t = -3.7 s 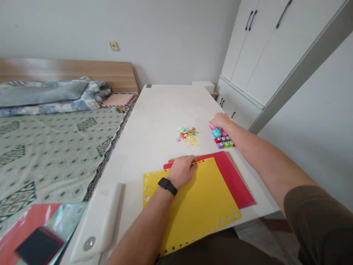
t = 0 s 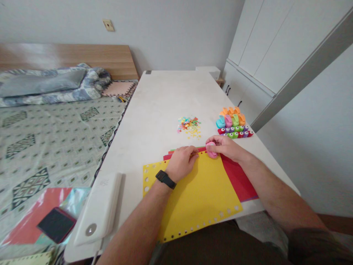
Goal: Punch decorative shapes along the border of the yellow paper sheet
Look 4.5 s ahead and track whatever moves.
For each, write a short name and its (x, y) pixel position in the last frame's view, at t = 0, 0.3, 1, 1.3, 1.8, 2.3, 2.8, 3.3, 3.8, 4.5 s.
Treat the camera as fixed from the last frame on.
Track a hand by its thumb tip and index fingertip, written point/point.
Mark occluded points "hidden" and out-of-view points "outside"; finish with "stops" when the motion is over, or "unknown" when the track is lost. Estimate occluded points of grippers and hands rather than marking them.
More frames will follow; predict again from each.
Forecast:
pink craft punch: (211, 149) (211, 150) (211, 150) (212, 150) (211, 148) (217, 139) (218, 142) (215, 138) (216, 136) (166, 125)
left hand: (197, 156)/(198, 155) (196, 156)/(198, 155) (197, 156)/(198, 155) (197, 156)/(198, 156) (197, 156)/(198, 156) (196, 156)/(198, 156) (203, 162)/(198, 159) stops
right hand: (206, 148)/(206, 145) (206, 148)/(206, 145) (205, 148)/(206, 146) (205, 148)/(207, 145) (208, 143)/(208, 142) (216, 132)/(218, 137) (216, 133)/(221, 142) (217, 129)/(216, 134) (218, 128)/(218, 134) (160, 117)/(169, 119)

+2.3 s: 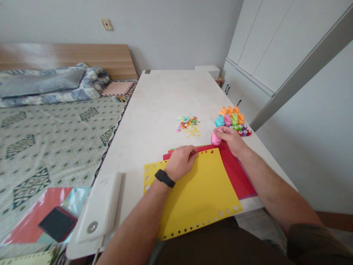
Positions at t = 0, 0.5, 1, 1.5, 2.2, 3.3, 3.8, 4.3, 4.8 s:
pink craft punch: (216, 138) (216, 140) (214, 137) (214, 134) (167, 125) (132, 133) (131, 133) (131, 130) (131, 130)
left hand: (196, 155)/(197, 155) (202, 161)/(197, 158) (202, 161)/(197, 158) (202, 162)/(196, 159) (201, 161)/(196, 158) (195, 150)/(199, 143) (194, 154)/(197, 153) unknown
right hand: (215, 131)/(217, 136) (215, 132)/(220, 141) (215, 128)/(214, 133) (217, 127)/(217, 133) (159, 116)/(168, 118) (119, 125)/(129, 124) (119, 126)/(131, 119) (121, 127)/(129, 119) (183, 107)/(186, 103)

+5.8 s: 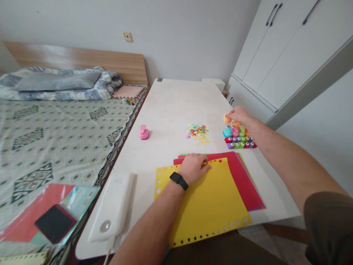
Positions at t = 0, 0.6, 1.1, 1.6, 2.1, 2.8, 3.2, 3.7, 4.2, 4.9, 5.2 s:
orange craft punch: (228, 119) (228, 142) (233, 144) (241, 138) (223, 135) (223, 129) (220, 130) (220, 133) (217, 136) (216, 138) (216, 139)
yellow paper sheet: (201, 199) (203, 198) (206, 195) (211, 183) (227, 193) (225, 185) stops
left hand: (210, 166)/(206, 164) (209, 162)/(207, 165) (208, 156)/(206, 159) (197, 147)/(194, 153) (210, 155)/(206, 158) (210, 149)/(208, 151) (209, 151)/(206, 154) (208, 152)/(206, 155) (209, 153)/(207, 155) stops
right hand: (226, 117)/(230, 116) (230, 138)/(229, 133) (237, 138)/(232, 140) (248, 131)/(240, 133) (223, 127)/(219, 131) (220, 120)/(219, 127) (219, 121)/(217, 128) (217, 125)/(217, 130) (214, 127)/(213, 133) stops

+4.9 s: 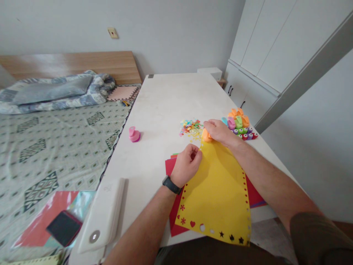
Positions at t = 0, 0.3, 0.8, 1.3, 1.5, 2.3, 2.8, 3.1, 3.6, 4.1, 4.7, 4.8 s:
orange craft punch: (207, 135) (207, 136) (207, 134) (216, 122) (216, 119) (209, 126) (211, 126) (211, 125) (209, 128) (211, 127) (215, 126) (215, 125)
yellow paper sheet: (215, 188) (215, 188) (218, 189) (218, 188) (218, 187) (213, 188) (210, 191) (197, 199) (199, 212) stops
left hand: (201, 152)/(199, 155) (201, 153)/(200, 155) (202, 153)/(200, 156) (201, 153)/(199, 156) (200, 153)/(197, 156) (192, 151)/(190, 157) (191, 151)/(187, 158) (188, 154)/(181, 160) (197, 166)/(191, 170) stops
right hand: (204, 123)/(205, 131) (205, 124)/(206, 131) (204, 123)/(204, 130) (217, 111)/(215, 117) (219, 107)/(219, 112) (207, 114)/(210, 119) (208, 113)/(210, 119) (208, 113)/(211, 118) (206, 115)/(209, 122) (210, 113)/(207, 122) (212, 116)/(206, 124) (212, 116)/(207, 124)

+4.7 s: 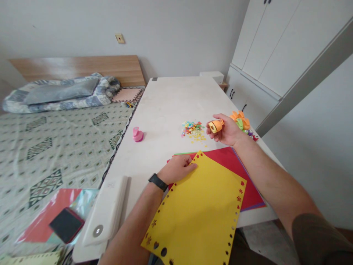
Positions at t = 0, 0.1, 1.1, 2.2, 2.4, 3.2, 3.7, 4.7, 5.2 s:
orange craft punch: (216, 127) (216, 126) (210, 135) (216, 130) (217, 129) (216, 131) (213, 132) (191, 147) (149, 128)
yellow paper sheet: (199, 208) (199, 208) (199, 208) (199, 208) (199, 209) (199, 208) (199, 209) (205, 213) (206, 213)
left hand: (197, 165)/(189, 169) (197, 165)/(190, 169) (196, 165)/(189, 169) (196, 165)/(189, 169) (196, 165)/(189, 169) (196, 165)/(188, 169) (196, 165)/(189, 169) (194, 150)/(194, 146) (151, 127)/(147, 130)
right hand: (213, 117)/(207, 125) (213, 117)/(208, 125) (207, 123)/(207, 130) (208, 121)/(210, 128) (209, 120)/(210, 128) (209, 121)/(210, 129) (209, 119)/(206, 129) (196, 139)/(195, 145) (207, 148)/(206, 145)

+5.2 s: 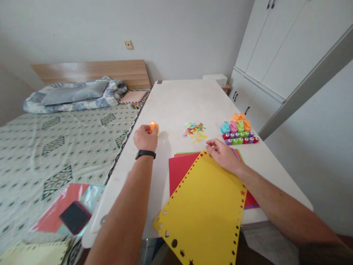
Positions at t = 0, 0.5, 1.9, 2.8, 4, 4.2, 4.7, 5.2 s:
orange craft punch: (235, 118) (235, 118) (235, 118) (235, 118) (235, 118) (235, 118) (233, 118) (224, 107)
left hand: (156, 127)/(151, 129) (152, 130)/(148, 132) (156, 131)/(141, 129) (163, 125)/(144, 120) (200, 160)/(193, 164) (200, 160)/(192, 165) (199, 159)/(192, 165) (198, 157)/(193, 163)
right hand: (207, 147)/(207, 145) (206, 148)/(206, 146) (206, 150)/(205, 147) (206, 149)/(205, 147) (234, 119)/(235, 117) (237, 112)/(242, 111) (234, 116)/(238, 114) (227, 106)/(231, 105)

